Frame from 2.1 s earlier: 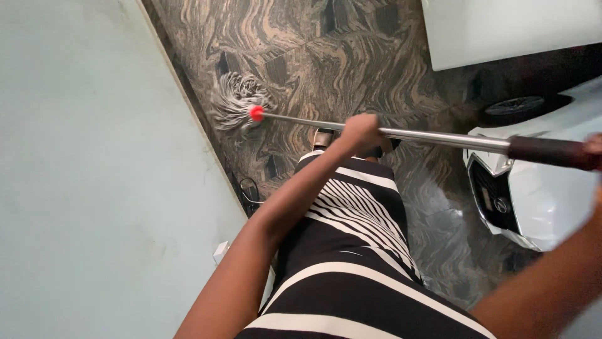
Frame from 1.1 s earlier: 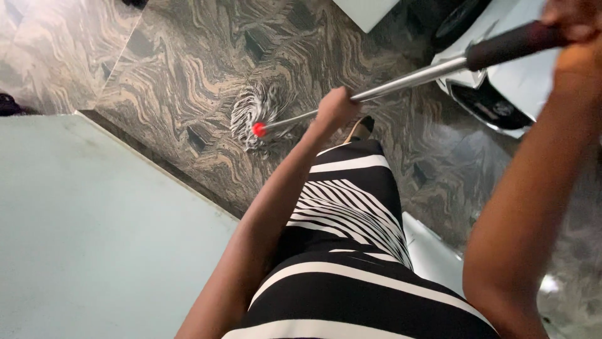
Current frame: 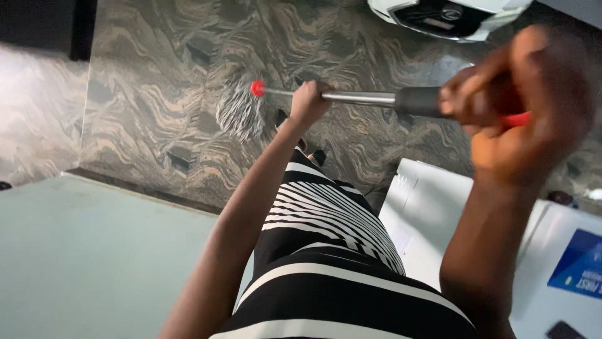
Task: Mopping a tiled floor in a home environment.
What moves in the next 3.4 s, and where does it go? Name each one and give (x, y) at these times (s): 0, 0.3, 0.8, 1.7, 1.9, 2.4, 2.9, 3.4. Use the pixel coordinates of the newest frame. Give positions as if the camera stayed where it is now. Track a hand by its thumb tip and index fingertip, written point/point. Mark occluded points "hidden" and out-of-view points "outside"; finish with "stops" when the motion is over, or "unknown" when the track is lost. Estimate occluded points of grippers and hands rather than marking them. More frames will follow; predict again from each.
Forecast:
string mop with metal handle: (334, 96) (330, 97) (325, 81) (385, 77) (397, 69) (376, 44) (345, 76) (354, 136)
left hand: (331, 94)/(334, 90) (329, 89)/(329, 86) (320, 82)/(316, 83) (370, 71)/(355, 69) (384, 62)/(382, 60) (378, 48)/(371, 54) (335, 89)/(325, 90) (336, 144)/(329, 144)
right hand: (536, 64)/(475, 100) (423, 111)/(391, 138) outside/(460, 49) outside/(552, 83) outside/(533, 74) unknown

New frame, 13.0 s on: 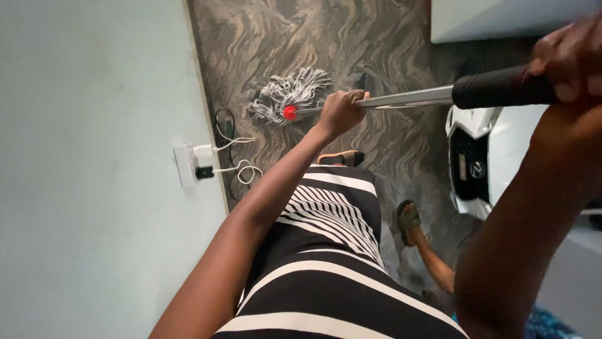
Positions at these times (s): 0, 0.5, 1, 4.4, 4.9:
string mop with metal handle: (374, 103) (364, 82) (356, 74) (398, 148) (397, 146)
left hand: (370, 94)/(361, 108) (357, 76)/(353, 89) (349, 70)/(346, 81) (399, 149)/(391, 148) (391, 148)/(388, 147)

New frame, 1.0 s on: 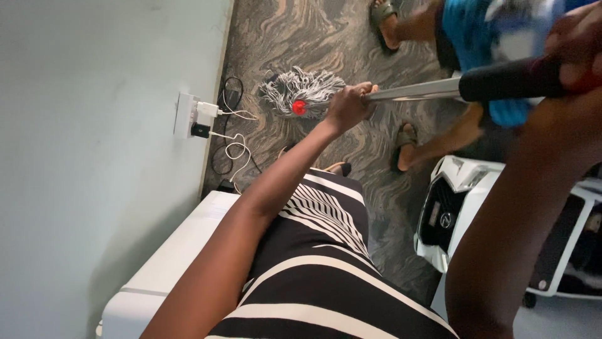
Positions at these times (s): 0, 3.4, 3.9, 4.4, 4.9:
string mop with metal handle: (382, 95) (388, 178) (387, 177) (373, 148) (373, 56)
left hand: (376, 88)/(369, 97) (388, 180)/(381, 176) (381, 176)/(379, 174) (366, 147)/(361, 144) (365, 82)/(360, 79)

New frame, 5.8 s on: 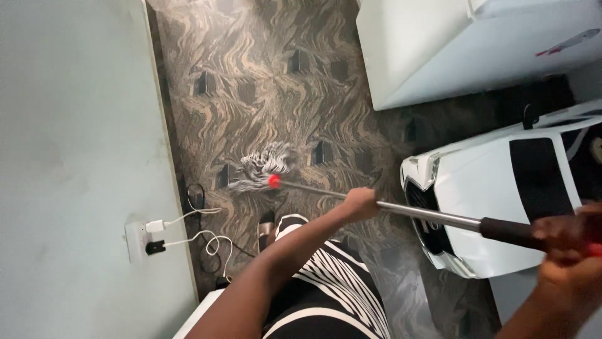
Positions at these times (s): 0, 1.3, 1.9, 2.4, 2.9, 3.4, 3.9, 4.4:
string mop with metal handle: (387, 206) (388, 221) (360, 221) (437, 215) (413, 209) (321, 201) (425, 208) (426, 222)
left hand: (384, 205)/(377, 207) (382, 219)/(376, 217) (352, 217)/(347, 219) (432, 213)/(426, 215) (405, 210)/(399, 207) (318, 192)/(311, 194) (421, 205)/(412, 208) (413, 220)/(409, 217)
right hand: outside/(563, 222) (586, 261)/(565, 253) (538, 223)/(506, 231) unknown

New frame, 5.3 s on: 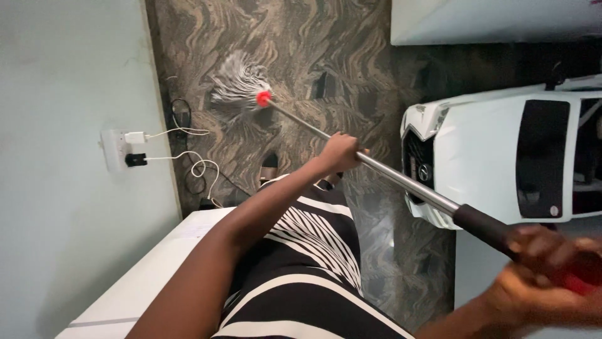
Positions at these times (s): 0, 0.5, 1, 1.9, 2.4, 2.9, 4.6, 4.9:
string mop with metal handle: (368, 160) (507, 208) (465, 185) (391, 174) (469, 159) (449, 148) outside outside
left hand: (368, 156)/(356, 158) (504, 202)/(492, 202) (450, 184)/(447, 181) (388, 160)/(376, 172) (461, 155)/(458, 154) (435, 146)/(427, 142) outside outside

